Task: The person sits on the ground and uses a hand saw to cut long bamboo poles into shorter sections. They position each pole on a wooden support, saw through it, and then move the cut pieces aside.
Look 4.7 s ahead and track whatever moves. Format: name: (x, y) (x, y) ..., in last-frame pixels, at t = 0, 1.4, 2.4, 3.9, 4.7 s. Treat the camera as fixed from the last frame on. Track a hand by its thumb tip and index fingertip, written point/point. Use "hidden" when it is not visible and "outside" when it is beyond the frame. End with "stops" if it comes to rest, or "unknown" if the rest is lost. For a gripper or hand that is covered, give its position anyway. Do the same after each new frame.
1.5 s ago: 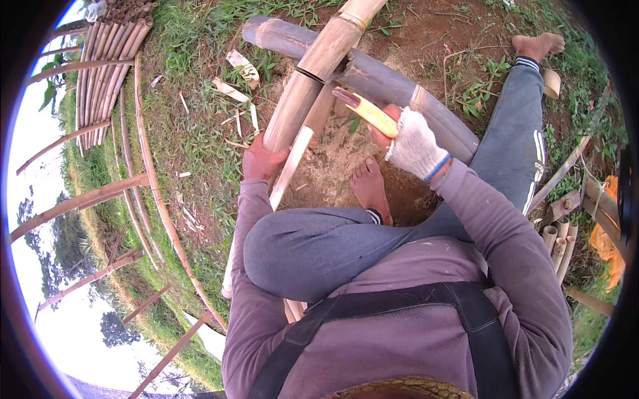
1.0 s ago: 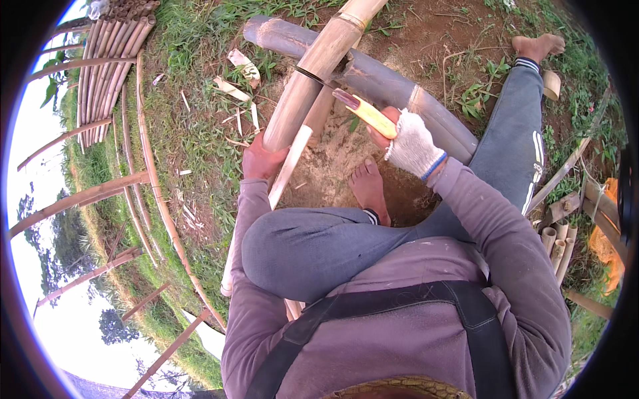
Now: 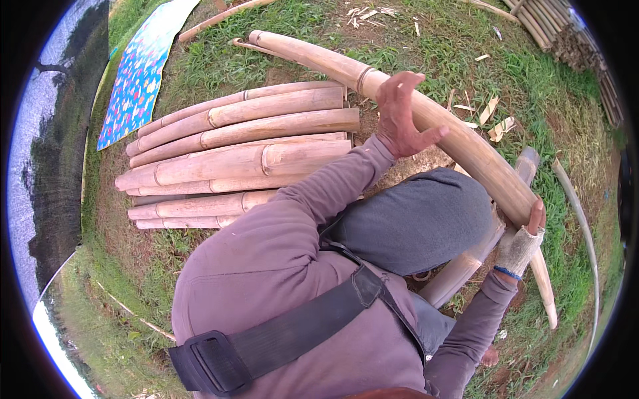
thick tan bamboo section: (419, 110) (260, 134) hidden hidden hidden
long pale bamboo pole: (541, 274) (541, 274) (556, 308) (548, 280) (548, 280)
left hand: (441, 126)/(415, 79) (217, 124)/(213, 124) (512, 205)/(524, 202) (494, 220)/(502, 214) (494, 218)/(503, 215)
right hand: (541, 205)/(537, 194) (491, 235)/(492, 230) (446, 276)/(449, 281) (444, 334)/(445, 339) (445, 334)/(443, 340)

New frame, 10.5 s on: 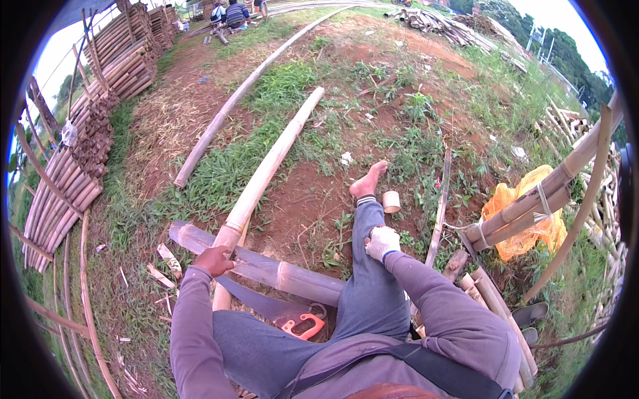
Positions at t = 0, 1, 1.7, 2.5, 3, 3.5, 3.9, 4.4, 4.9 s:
long pale bamboo pole: (269, 166) (258, 176) (198, 304) (225, 310) (226, 323) (220, 338) (221, 335) (209, 343) (205, 343)
long thin bamboo strip: (180, 357) (180, 357) (180, 357) outside outside (138, 354) (144, 335) (184, 356) (190, 351)
left hand: (234, 265)/(228, 251) (231, 255)/(214, 229) outside/(139, 395) (201, 336)/(196, 333) (194, 333)/(188, 328) (138, 302)/(129, 294) (157, 270)/(153, 258) (217, 292)/(208, 281) (226, 300)/(212, 297)
right hand: (368, 240)/(375, 237) (366, 243)/(373, 235) (371, 236)/(376, 227) (298, 245)/(287, 228) (241, 275)/(216, 268) (242, 284)/(215, 275) (223, 314)/(200, 300) (230, 262)/(222, 260) (237, 246)/(225, 239)

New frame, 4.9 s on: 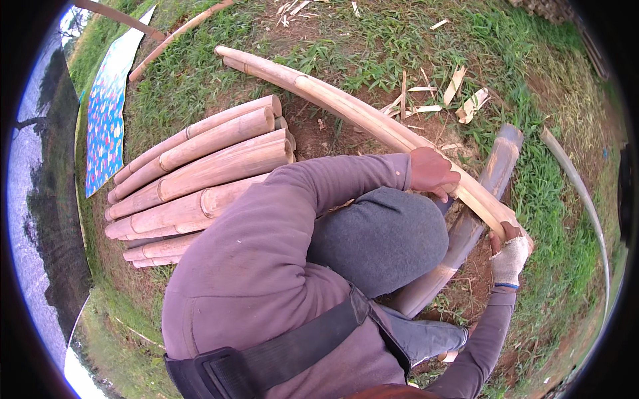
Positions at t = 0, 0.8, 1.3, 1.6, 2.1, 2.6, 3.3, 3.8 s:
hand saw with orange handle: (443, 205) (443, 205) (426, 251) (425, 252) (437, 268) (513, 383) (521, 326) (525, 315)
long pale bamboo pole: (371, 125) (412, 162) (417, 141) (416, 135) stops
long thin bamboo strip: (369, 116) (431, 158) (439, 146) (441, 146) (442, 145) (443, 147) stops
left hand: (442, 204)/(446, 180) (453, 181)/(462, 167) (452, 167)/(462, 156) stops
right hand: (493, 234)/(504, 224) (402, 272)/(413, 260) (362, 274)/(361, 273) (362, 268)/(361, 270) (366, 288)/(376, 277) (418, 366)/(435, 361) (486, 314)/(491, 312) (493, 307)/(498, 303)

